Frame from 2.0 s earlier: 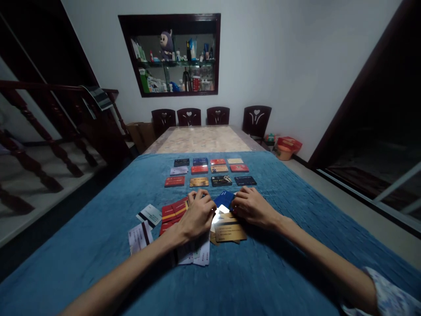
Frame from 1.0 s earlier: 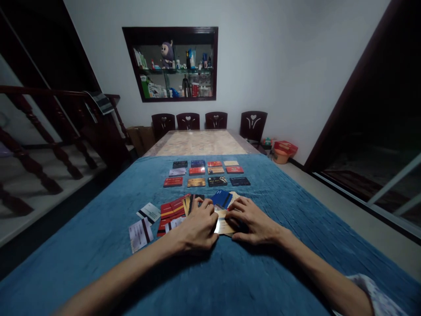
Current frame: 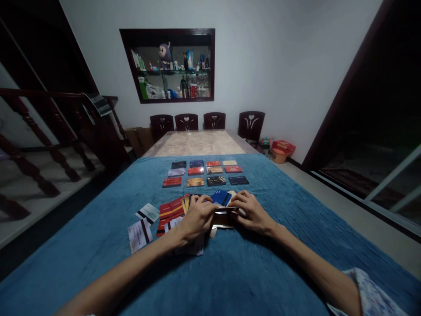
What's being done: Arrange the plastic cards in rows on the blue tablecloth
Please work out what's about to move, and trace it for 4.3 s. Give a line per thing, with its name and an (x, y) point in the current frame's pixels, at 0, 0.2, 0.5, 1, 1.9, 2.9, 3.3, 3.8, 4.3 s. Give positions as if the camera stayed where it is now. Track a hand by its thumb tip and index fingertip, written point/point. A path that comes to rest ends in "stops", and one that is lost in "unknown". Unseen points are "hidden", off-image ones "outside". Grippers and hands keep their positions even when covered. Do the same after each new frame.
gold plastic card: (224, 211) (226, 209) (227, 202) (224, 207) (220, 207) (219, 203) (219, 204) (213, 202) (202, 192)
left hand: (212, 211)/(220, 212) (213, 208)/(221, 209) (214, 208)/(220, 209) (210, 210)/(219, 199) (204, 211)/(215, 202) (207, 211)/(213, 196) (206, 213)/(212, 198) (202, 211)/(207, 199) (193, 200)/(199, 189)
right hand: (233, 213)/(227, 210) (233, 209)/(228, 209) (235, 202)/(232, 200) (231, 204)/(225, 203) (230, 208)/(222, 200) (230, 209)/(223, 193) (229, 210)/(224, 195) (223, 210)/(219, 197) (213, 199)/(210, 188)

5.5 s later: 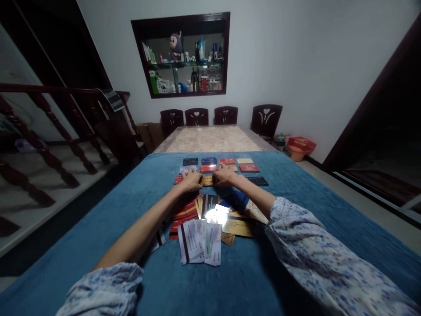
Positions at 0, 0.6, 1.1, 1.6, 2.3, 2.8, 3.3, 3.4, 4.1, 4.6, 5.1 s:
cream plastic card with printed text: (257, 212) (257, 212) (257, 212) (257, 212) (263, 212) (270, 207) (272, 207) (272, 207) (278, 203) (276, 202) (275, 201)
left hand: (199, 187)/(201, 185) (198, 187)/(201, 183) (197, 186)/(200, 184) (198, 184)/(202, 182) (248, 217)/(252, 212) (268, 223)/(259, 216) (266, 219)/(261, 216) (266, 218)/(261, 214) (262, 205)/(261, 205) (253, 203)/(259, 196) (251, 204)/(257, 195)
right hand: (217, 185)/(215, 181) (217, 184)/(216, 182) (219, 184)/(217, 182) (229, 179)/(225, 177) (266, 205)/(249, 201) (270, 207)/(261, 204) (270, 208)/(262, 205) (270, 208)/(262, 205) (275, 199)/(266, 199) (276, 197)/(266, 191) (273, 199)/(266, 191)

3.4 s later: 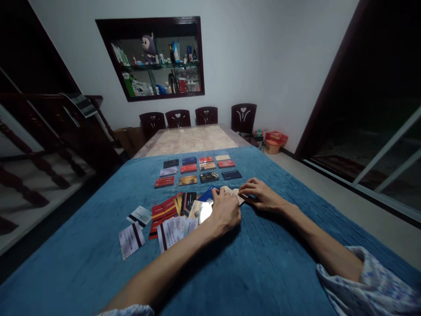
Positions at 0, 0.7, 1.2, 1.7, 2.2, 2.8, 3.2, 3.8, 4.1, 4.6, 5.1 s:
cream plastic card with printed text: (236, 196) (240, 192) (239, 191) (238, 190) (236, 189) (235, 188) (234, 189) (235, 190) (233, 189) (231, 183) (229, 173)
left hand: (238, 207)/(235, 204) (234, 197)/(234, 197) (227, 195)/(232, 189) (226, 197)/(231, 188) (222, 194)/(229, 186) (224, 196)/(228, 185) (223, 197)/(226, 186) (225, 200)/(226, 191) (224, 199)/(225, 190) (222, 194)/(223, 187) (221, 183)/(222, 179)
right hand: (242, 198)/(236, 197) (245, 189)/(239, 191) (247, 187)/(239, 184) (245, 190)/(239, 184) (244, 193)/(236, 182) (242, 194)/(235, 180) (242, 195)/(235, 181) (243, 196)/(235, 183) (241, 195)/(234, 183) (240, 190)/(232, 180) (238, 180)/(231, 173)

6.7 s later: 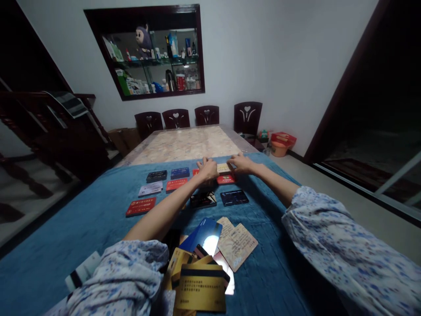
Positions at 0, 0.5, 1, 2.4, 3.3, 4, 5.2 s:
left hand: (215, 174)/(217, 172) (215, 175)/(217, 173) (214, 175)/(217, 173) (213, 172)/(217, 170) (204, 187)/(208, 187) (196, 212)/(204, 210) (183, 298)/(198, 285)
right hand: (233, 172)/(230, 170) (232, 170)/(229, 170) (231, 171)/(229, 170) (230, 169)/(227, 165) (230, 180)/(228, 182) (223, 210)/(220, 213) (216, 311)/(208, 283)

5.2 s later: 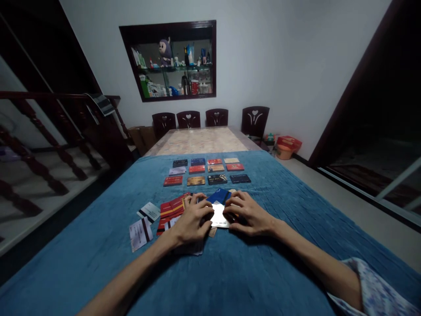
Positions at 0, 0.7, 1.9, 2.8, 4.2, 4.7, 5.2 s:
gold plastic card with black stripe: (220, 217) (219, 216) (218, 208) (218, 206) (216, 202) (215, 199) (209, 195)
left hand: (209, 222)/(217, 217) (210, 225)/(218, 219) (208, 208)/(215, 208) (203, 207)/(211, 195) (199, 204)/(207, 197) (202, 207)/(208, 192) (199, 202)/(204, 186)
right hand: (228, 227)/(224, 216) (229, 223)/(225, 218) (225, 203)/(222, 204) (225, 202)/(220, 201) (225, 204)/(219, 194) (227, 202)/(219, 191) (220, 201)/(213, 187)

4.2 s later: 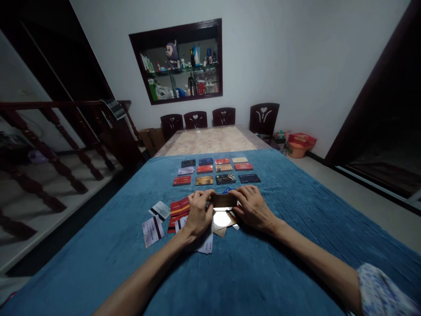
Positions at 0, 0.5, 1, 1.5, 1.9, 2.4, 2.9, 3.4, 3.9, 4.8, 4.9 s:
gold plastic card with black stripe: (224, 201) (223, 199) (217, 194) (205, 184) (202, 180) stops
left hand: (208, 204)/(216, 196) (210, 206)/(216, 192) (207, 201)/(212, 186) (199, 192)/(203, 182) (198, 187)/(200, 182) (198, 186)/(199, 183) (195, 187)/(198, 184) (194, 188)/(199, 184) (195, 188)/(201, 181) (224, 205)/(228, 206) (223, 204)/(227, 206)
right hand: (234, 204)/(227, 193) (236, 202)/(227, 190) (228, 200)/(222, 187) (216, 191)/(213, 180) (213, 187)/(213, 181) (212, 186)/(211, 181) (213, 185)/(212, 180) (213, 185)/(213, 183) (218, 180)/(211, 178) (239, 198)/(228, 196) (239, 197)/(229, 194)

